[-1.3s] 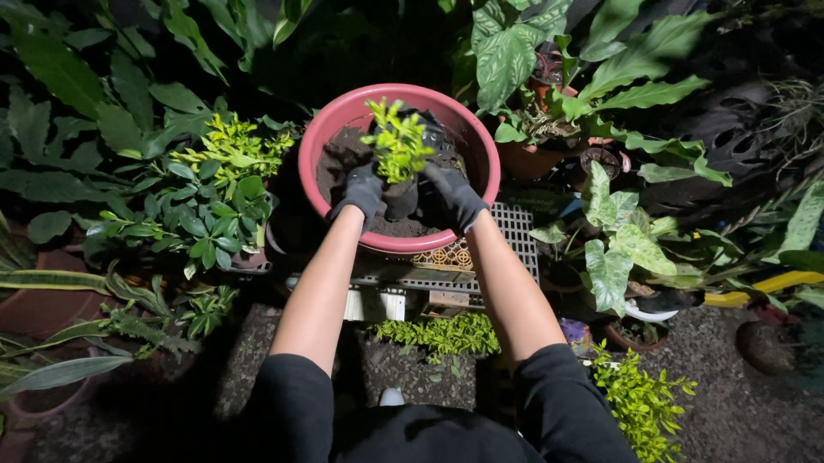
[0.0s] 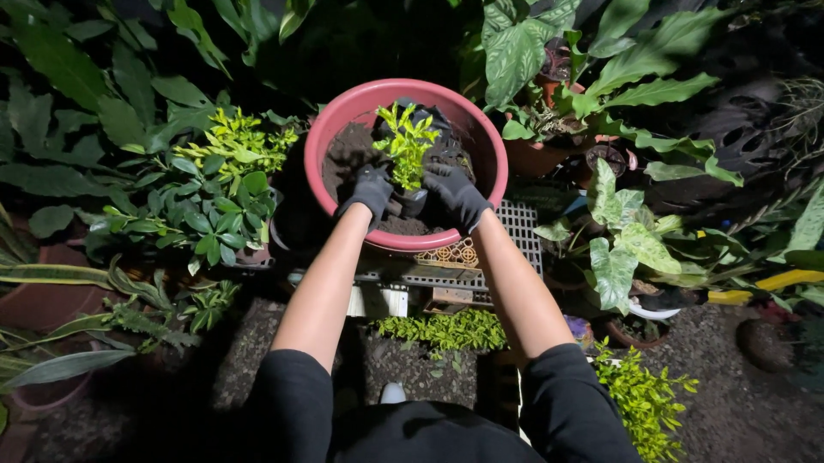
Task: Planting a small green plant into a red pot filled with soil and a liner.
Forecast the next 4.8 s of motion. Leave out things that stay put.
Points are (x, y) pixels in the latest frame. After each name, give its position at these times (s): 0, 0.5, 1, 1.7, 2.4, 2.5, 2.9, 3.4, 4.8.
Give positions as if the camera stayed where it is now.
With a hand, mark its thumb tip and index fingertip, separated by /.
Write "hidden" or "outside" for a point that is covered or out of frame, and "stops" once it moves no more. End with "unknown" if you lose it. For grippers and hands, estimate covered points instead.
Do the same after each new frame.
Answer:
left hand: (382, 188)/(384, 187) (389, 179)/(390, 178) (385, 183)/(382, 179) (378, 169)/(373, 177) (376, 185)/(375, 187) (377, 188)/(379, 190) (388, 186)/(382, 191) stops
right hand: (425, 177)/(422, 169) (421, 181)/(426, 181) (421, 182)/(425, 183) (414, 179)/(421, 187) (418, 183)/(418, 185) (414, 187)/(414, 184) (413, 192)/(420, 193) (418, 191)/(422, 194) (413, 186)/(425, 197)

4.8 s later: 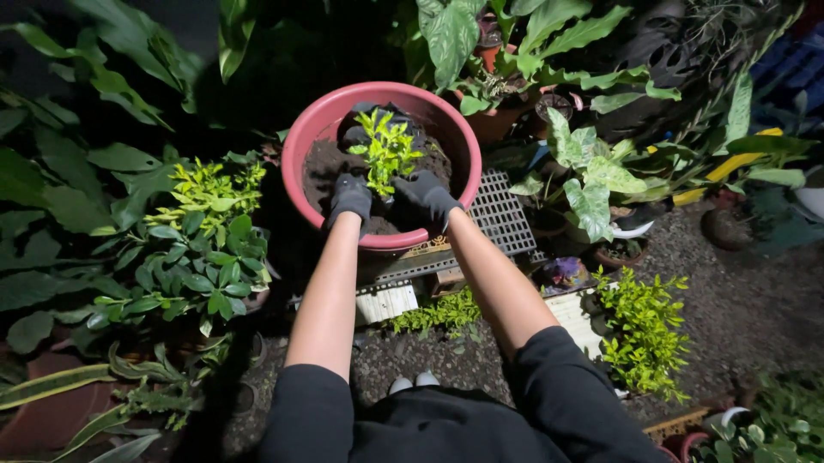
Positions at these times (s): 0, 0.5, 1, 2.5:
small yellow-green plant in a black nursery bag: (385, 162) (381, 158) (361, 167) (356, 174)
left hand: (366, 184)/(361, 184) (361, 181)/(358, 184) (339, 189)/(335, 194) (334, 205)/(332, 207)
right hand: (392, 180)/(406, 188) (392, 180)/(397, 183) (376, 187)/(381, 193) (368, 197)/(384, 209)

